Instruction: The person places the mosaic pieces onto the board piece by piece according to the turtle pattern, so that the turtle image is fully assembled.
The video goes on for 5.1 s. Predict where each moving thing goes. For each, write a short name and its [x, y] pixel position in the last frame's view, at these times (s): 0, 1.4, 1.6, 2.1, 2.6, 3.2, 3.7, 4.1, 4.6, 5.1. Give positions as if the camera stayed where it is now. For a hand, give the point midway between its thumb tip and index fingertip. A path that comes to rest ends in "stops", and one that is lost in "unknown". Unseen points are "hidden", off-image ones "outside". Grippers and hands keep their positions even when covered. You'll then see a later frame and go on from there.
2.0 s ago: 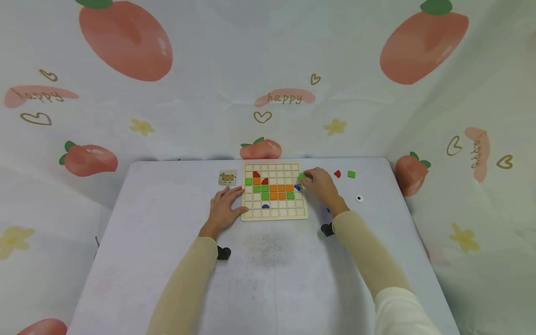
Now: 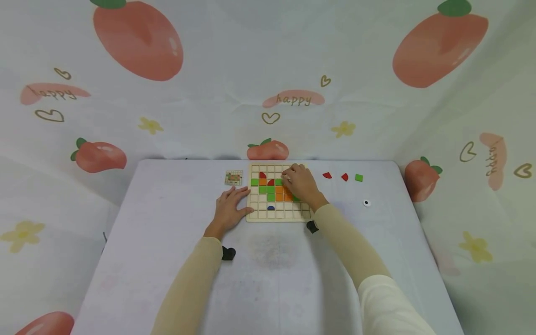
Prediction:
green square tile: [359, 178] [359, 178] [359, 178] [358, 180] [357, 185] [347, 177] [320, 178] [298, 181] [289, 180] [287, 182]
right hand: [280, 178] [347, 174] [353, 175] [357, 180] [357, 188] [345, 179] [316, 180] [296, 183] [284, 183] [283, 183]

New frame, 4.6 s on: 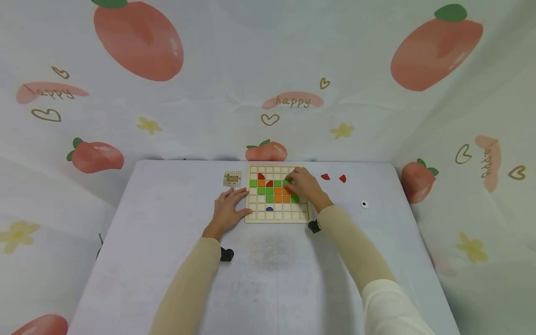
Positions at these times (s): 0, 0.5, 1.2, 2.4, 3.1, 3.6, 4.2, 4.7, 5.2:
red quarter-circle tile: [325, 177] [325, 177] [325, 177] [326, 177] [322, 181] [311, 179] [295, 182] stops
right hand: [283, 184] [282, 184] [293, 177] [324, 180] [319, 181] [309, 180] [293, 181] stops

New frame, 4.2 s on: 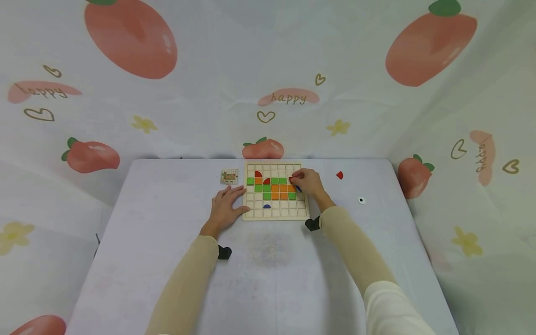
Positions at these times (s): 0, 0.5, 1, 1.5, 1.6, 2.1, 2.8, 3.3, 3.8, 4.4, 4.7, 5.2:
red quarter-circle tile: [340, 175] [340, 175] [340, 175] [340, 175] [340, 175] [340, 175] [339, 175] [338, 176] [328, 177] [309, 178] [294, 183] [272, 187]
right hand: [290, 179] [289, 181] [291, 178] [306, 175] [310, 174] [333, 173] [337, 176] [336, 179] [322, 179] [303, 180] [288, 184] [266, 191]

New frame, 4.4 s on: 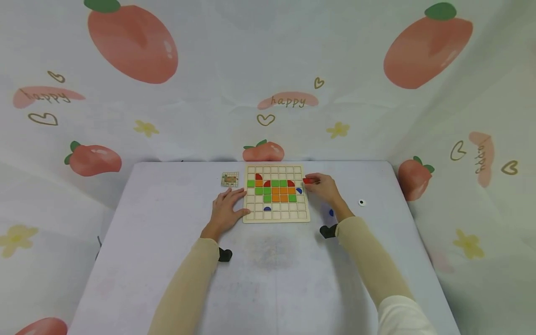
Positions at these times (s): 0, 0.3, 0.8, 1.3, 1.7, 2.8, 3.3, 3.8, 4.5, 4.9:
red quarter-circle tile: [309, 181] [294, 185] [272, 189] [260, 196] stops
blue semicircle tile: [331, 212] [331, 212] [331, 212] [331, 212] [331, 212] [331, 212] [331, 212] [331, 212] [332, 206] [324, 201]
right hand: [303, 182] [288, 186] [266, 193] [255, 200] [255, 201] unknown

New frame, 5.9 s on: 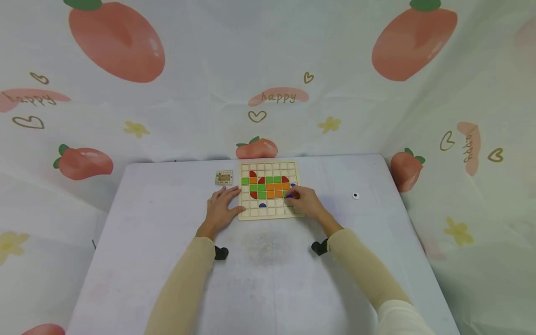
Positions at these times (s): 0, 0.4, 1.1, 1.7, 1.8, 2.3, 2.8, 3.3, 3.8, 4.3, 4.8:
blue semicircle tile: [289, 195] [282, 200] [279, 203] stops
round black-and-white eye piece: [355, 195] [355, 195] [355, 195] [355, 195] [355, 195] [355, 195] [355, 195] [355, 195] [355, 195] [355, 195] [332, 185]
right hand: [285, 199] [277, 203] [275, 203] [280, 202] [283, 199] [301, 190] [322, 188] [346, 189] [355, 196] [352, 195] [329, 185]

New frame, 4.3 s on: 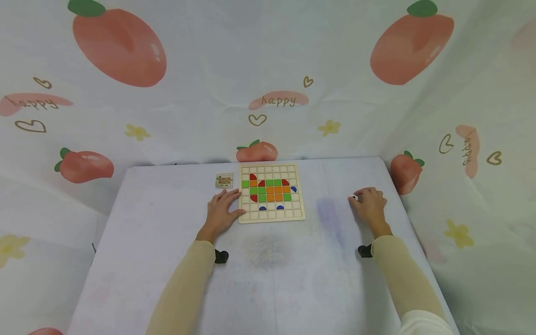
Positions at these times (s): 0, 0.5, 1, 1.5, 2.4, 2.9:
round black-and-white eye piece: [355, 197] [332, 188] [301, 180] [278, 177] [249, 176] [245, 176]
right hand: [352, 198] [329, 187] [296, 180] [274, 178] [242, 176] [239, 178]

